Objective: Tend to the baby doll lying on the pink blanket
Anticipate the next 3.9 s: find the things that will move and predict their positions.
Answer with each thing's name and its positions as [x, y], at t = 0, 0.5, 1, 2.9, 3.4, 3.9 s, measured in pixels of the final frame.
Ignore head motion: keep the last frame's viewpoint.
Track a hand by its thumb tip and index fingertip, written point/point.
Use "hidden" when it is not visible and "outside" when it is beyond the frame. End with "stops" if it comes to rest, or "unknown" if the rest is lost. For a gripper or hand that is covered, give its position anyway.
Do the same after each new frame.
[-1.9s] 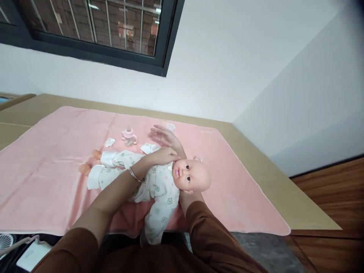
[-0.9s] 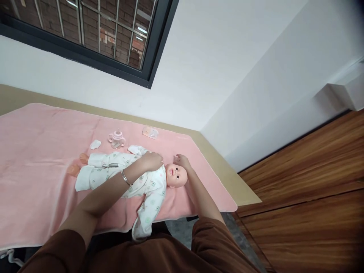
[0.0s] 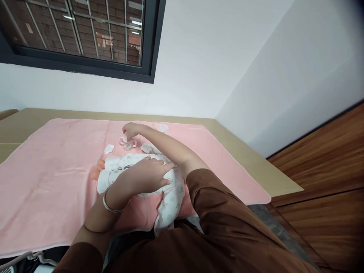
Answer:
baby bottle with pink handles: [128, 143] [158, 132] [191, 147] [202, 146] stops
left hand: [167, 180]/[169, 174] [170, 181]/[170, 176] [167, 180]/[172, 170] [150, 156]/[147, 144] unknown
right hand: [129, 140]/[124, 134] [162, 130]/[158, 127] [194, 147]/[187, 137] [223, 156]/[228, 153] [245, 173]/[252, 174] [274, 186]/[287, 188]

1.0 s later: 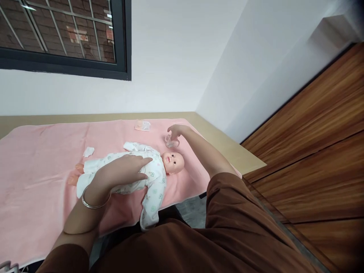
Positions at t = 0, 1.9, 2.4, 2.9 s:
left hand: [145, 174]/[151, 164] [127, 154]/[126, 143] unknown
right hand: [174, 140]/[168, 131] [202, 145]/[206, 142] [221, 158]/[227, 158] [243, 166]/[253, 166]

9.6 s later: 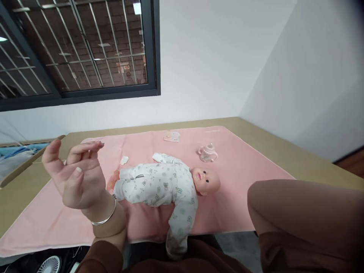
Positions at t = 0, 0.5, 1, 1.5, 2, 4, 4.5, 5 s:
baby bottle with pink handles: [208, 154] [208, 154] [208, 154] [205, 157] [209, 155] [191, 150] stops
clear bottle cap: [210, 146] [210, 146] [210, 146] hidden hidden [195, 140] [198, 131] [190, 160]
left hand: [87, 171]/[58, 143] [109, 153]/[90, 125] [121, 158]/[118, 138] [118, 155]/[112, 136] [125, 150]/[119, 134] unknown

